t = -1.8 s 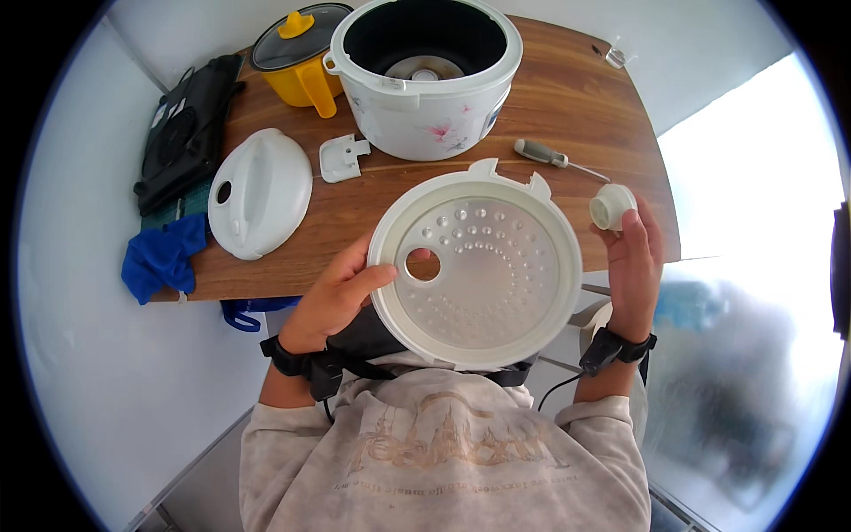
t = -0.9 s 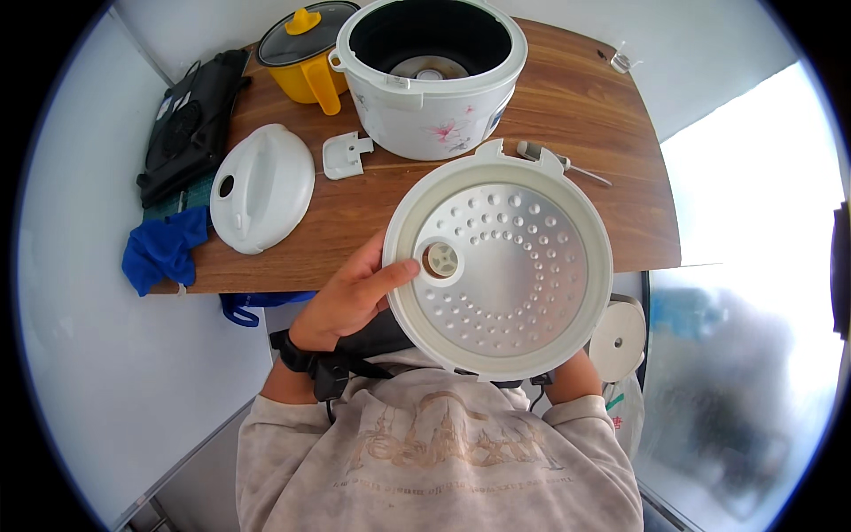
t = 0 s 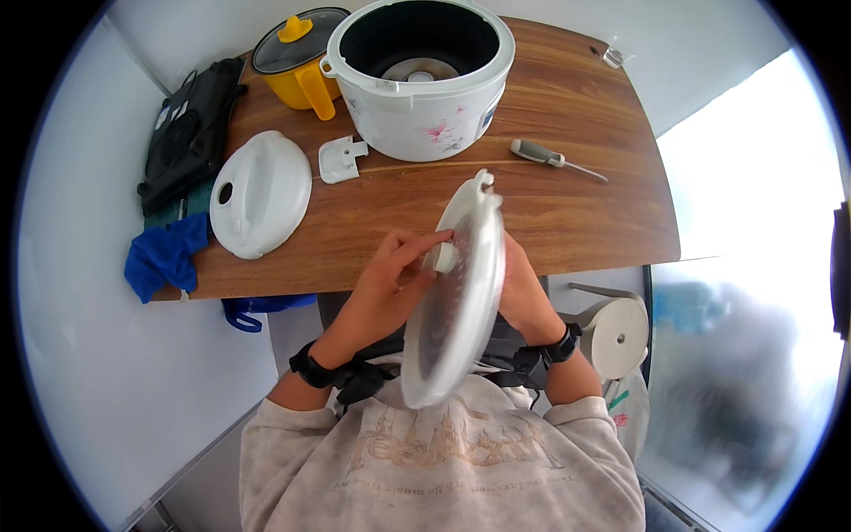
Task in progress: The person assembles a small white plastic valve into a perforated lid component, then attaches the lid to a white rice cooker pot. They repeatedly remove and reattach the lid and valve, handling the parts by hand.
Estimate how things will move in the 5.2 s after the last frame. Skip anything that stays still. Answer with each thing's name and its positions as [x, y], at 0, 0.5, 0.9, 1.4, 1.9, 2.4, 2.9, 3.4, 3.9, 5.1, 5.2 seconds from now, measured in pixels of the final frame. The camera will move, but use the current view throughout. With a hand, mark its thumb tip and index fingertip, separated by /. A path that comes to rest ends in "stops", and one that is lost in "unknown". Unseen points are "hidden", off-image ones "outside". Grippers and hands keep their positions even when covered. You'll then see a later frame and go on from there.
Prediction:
perforated metal inner lid with white rim: [456, 287] [415, 312] [415, 311] [416, 306] [410, 295] [427, 271] [426, 267] [428, 268] [430, 269] [426, 256] [426, 255]
small white plastic valve: [444, 257] [456, 270] [455, 266] [448, 258] [424, 243] [429, 224] [427, 215] [441, 221] [450, 226] [405, 219] [403, 219]
left hand: [428, 275]/[445, 238] [338, 260]/[415, 259] [372, 287]/[415, 250] [358, 271]/[403, 267] [318, 251]/[370, 248] [365, 249]/[379, 227] [371, 245]/[383, 225] [387, 247]/[395, 225] [396, 262]/[400, 222] [356, 259]/[363, 271] [356, 260]/[362, 279]
right hand: [452, 276]/[463, 237] [446, 300]/[456, 248] [446, 299]/[457, 245] [433, 292]/[451, 234] [470, 249]/[469, 218] [477, 219]/[471, 197] [478, 221]/[485, 186] [442, 249]/[452, 195] [434, 244]/[465, 220] [488, 234]/[490, 206] [485, 229]/[486, 201]

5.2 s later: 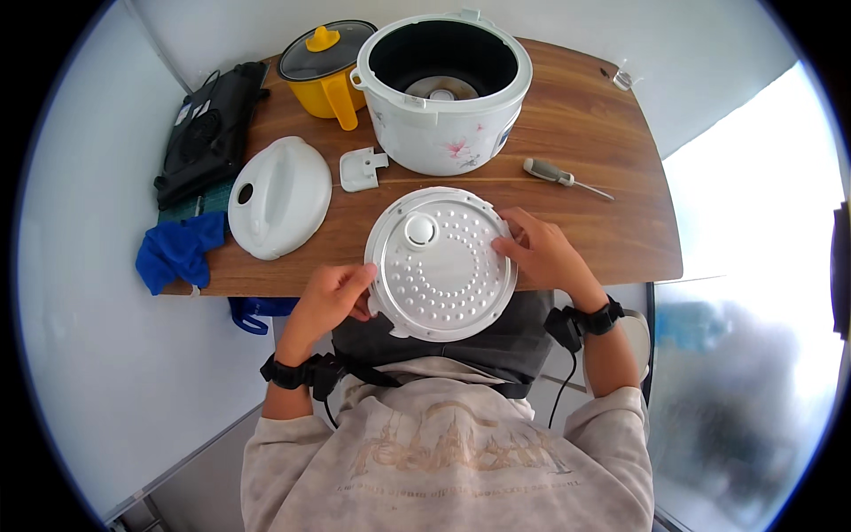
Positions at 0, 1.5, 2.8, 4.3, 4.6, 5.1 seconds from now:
perforated metal inner lid with white rim: [440, 265] [446, 224] [372, 239] [372, 239] [372, 239] [363, 248]
small white plastic valve: [420, 230] [414, 213] [399, 221] stops
white outer lid with handle: [281, 197] [281, 197] [281, 199] [484, 236] [486, 235] [451, 221]
left hand: [373, 267]/[376, 286] [409, 261]/[391, 271] [261, 211]/[252, 178] [398, 238]/[407, 212] [413, 245]/[422, 232] [412, 274]/[423, 275]
right hand: [497, 243]/[499, 216] [480, 178]/[467, 161] [513, 219]/[508, 194] [533, 244]/[519, 210] [541, 240]/[512, 218] [496, 207]/[468, 204]

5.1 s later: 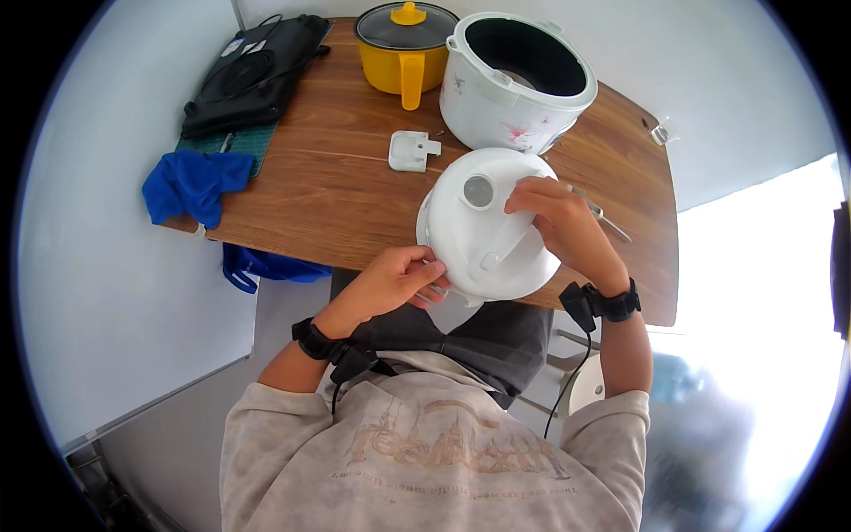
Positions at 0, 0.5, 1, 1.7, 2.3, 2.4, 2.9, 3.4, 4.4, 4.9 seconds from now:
perforated metal inner lid with white rim: [424, 226] hidden hidden hidden hidden hidden hidden hidden [504, 293] [552, 230]
small white plastic valve: [459, 210] [459, 210] [459, 210] [459, 210] [459, 210] [459, 210] [459, 210] [459, 210] [486, 186] [482, 208]
white outer lid with handle: [493, 223] [479, 230] [478, 236] [483, 242] [478, 240] [478, 239] [480, 245] [484, 247] [504, 235] [529, 197]
left hand: [441, 265]/[447, 269] [435, 275]/[432, 289] [435, 278]/[436, 295] [436, 295]/[433, 304] [435, 288]/[440, 306] [434, 285]/[440, 305] [437, 279]/[442, 306] [437, 279]/[446, 304] [457, 219]/[472, 256] [462, 162]/[502, 224]
right hand: [538, 222]/[516, 212] [523, 226]/[498, 217] [519, 230]/[492, 222] [524, 239]/[496, 230] [521, 234]/[485, 224] [520, 233]/[484, 223] [526, 241]/[487, 230] [529, 243]/[495, 234] [521, 302]/[541, 244] [560, 255]/[574, 210]

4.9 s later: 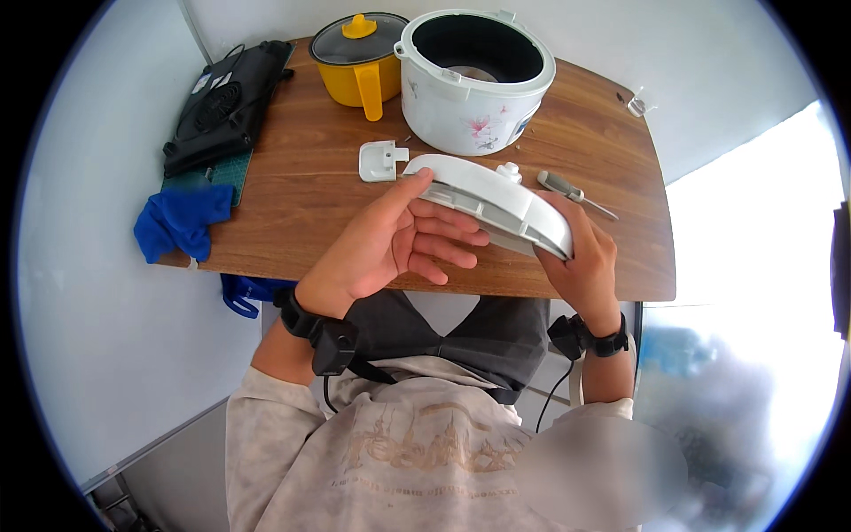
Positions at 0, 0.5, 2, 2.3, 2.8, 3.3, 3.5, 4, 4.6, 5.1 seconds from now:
perforated metal inner lid with white rim: [489, 223] [490, 239] [469, 257] [461, 262] [453, 257] [453, 252] [451, 252] [452, 249] stops
small white plastic valve: [444, 208] [442, 232] [427, 253] [422, 255] [415, 245] [414, 241] [413, 242] [413, 242] [415, 238] [424, 242]
white outer lid with handle: [492, 190] [497, 162] [472, 169] [465, 177] hidden hidden hidden hidden hidden hidden
left hand: [418, 166]/[469, 222] [410, 194]/[400, 170] [428, 223]/[421, 209] [423, 222]/[418, 219] [404, 204]/[415, 216] [393, 196]/[414, 210] [393, 199]/[413, 208] [392, 200]/[408, 206] [393, 194]/[415, 201] [396, 197]/[417, 207]
right hand: [537, 244]/[541, 196] [543, 229]/[550, 199] [519, 220]/[525, 191] [507, 223]/[515, 197] [511, 212]/[507, 200] [521, 215]/[516, 217] [520, 214]/[514, 221] [519, 209]/[514, 216] [519, 204]/[515, 210] [451, 259]/[447, 227]

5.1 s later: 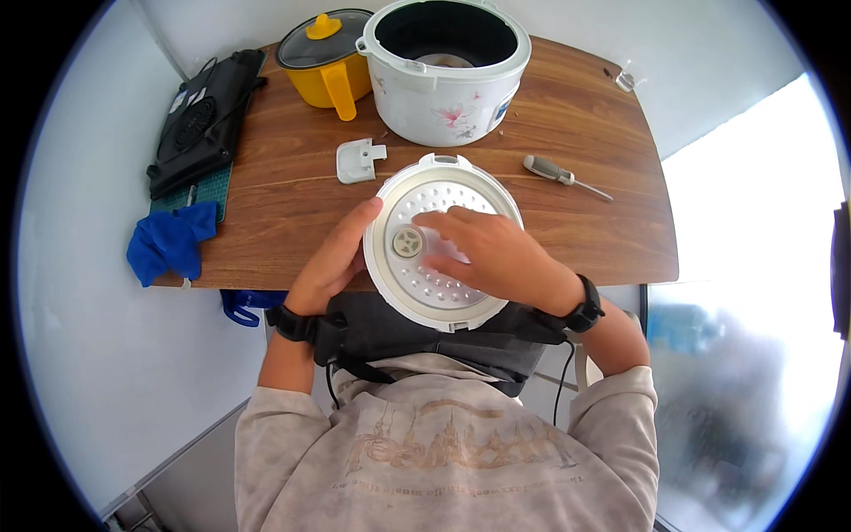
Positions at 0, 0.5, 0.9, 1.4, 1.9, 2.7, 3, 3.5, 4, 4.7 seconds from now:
perforated metal inner lid with white rim: [444, 243] [454, 253] [452, 253] [457, 253] [482, 247] [495, 240] [474, 254] [474, 255] [475, 248] [474, 236]
small white plastic valve: [408, 242] [412, 251] [411, 248] [423, 248] [459, 234] [458, 249] [453, 270] [458, 265] [453, 256] hidden
left hand: [376, 198]/[400, 205] [385, 206]/[407, 216] [382, 198]/[405, 208] [386, 202]/[410, 210] [389, 202]/[406, 212] [403, 218]/[411, 215] [427, 232]/[423, 217] [434, 239]/[432, 215] [445, 278]/[432, 205] [400, 234]/[402, 198]
right hand: [436, 258]/[430, 225] [419, 269]/[414, 243] [419, 267]/[418, 239] [430, 267]/[423, 235] [474, 250]/[466, 216] [499, 264]/[487, 222] [485, 288]/[464, 251] [477, 283]/[466, 244] [469, 275]/[462, 238] [467, 258]/[465, 219]

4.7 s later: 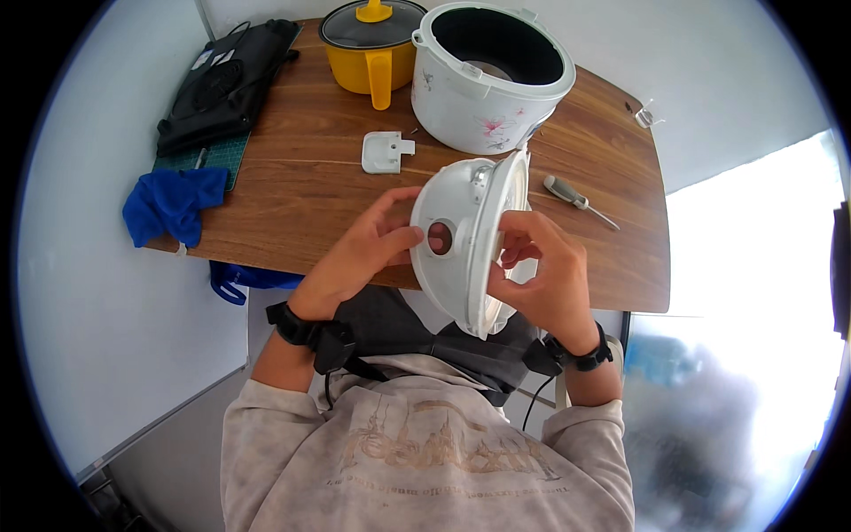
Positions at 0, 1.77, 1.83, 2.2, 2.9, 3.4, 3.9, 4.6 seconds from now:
perforated metal inner lid with white rim: [500, 245] [519, 210] [529, 215] [514, 213] [600, 225] [613, 235] [565, 229] [536, 255]
small white plastic valve: hidden [422, 195] [384, 185] [328, 203] [325, 191] [336, 199] stops
white outer lid with handle: [452, 245] [456, 244] [456, 244] [456, 244] [456, 244] [465, 243] [468, 244] [429, 249]
left hand: [424, 233]/[425, 197] [425, 223]/[419, 173] [392, 207]/[382, 166] [333, 215]/[324, 189] [326, 193]/[311, 173] [386, 211]/[376, 189] [401, 219]/[394, 183] [409, 210]/[413, 181]
right hand: [489, 265]/[495, 228] [507, 279]/[538, 233] [516, 282]/[546, 239] [517, 294]/[524, 258] [674, 289]/[669, 243] [671, 296]/[663, 261] [564, 311]/[579, 268] [614, 296]/[619, 282]

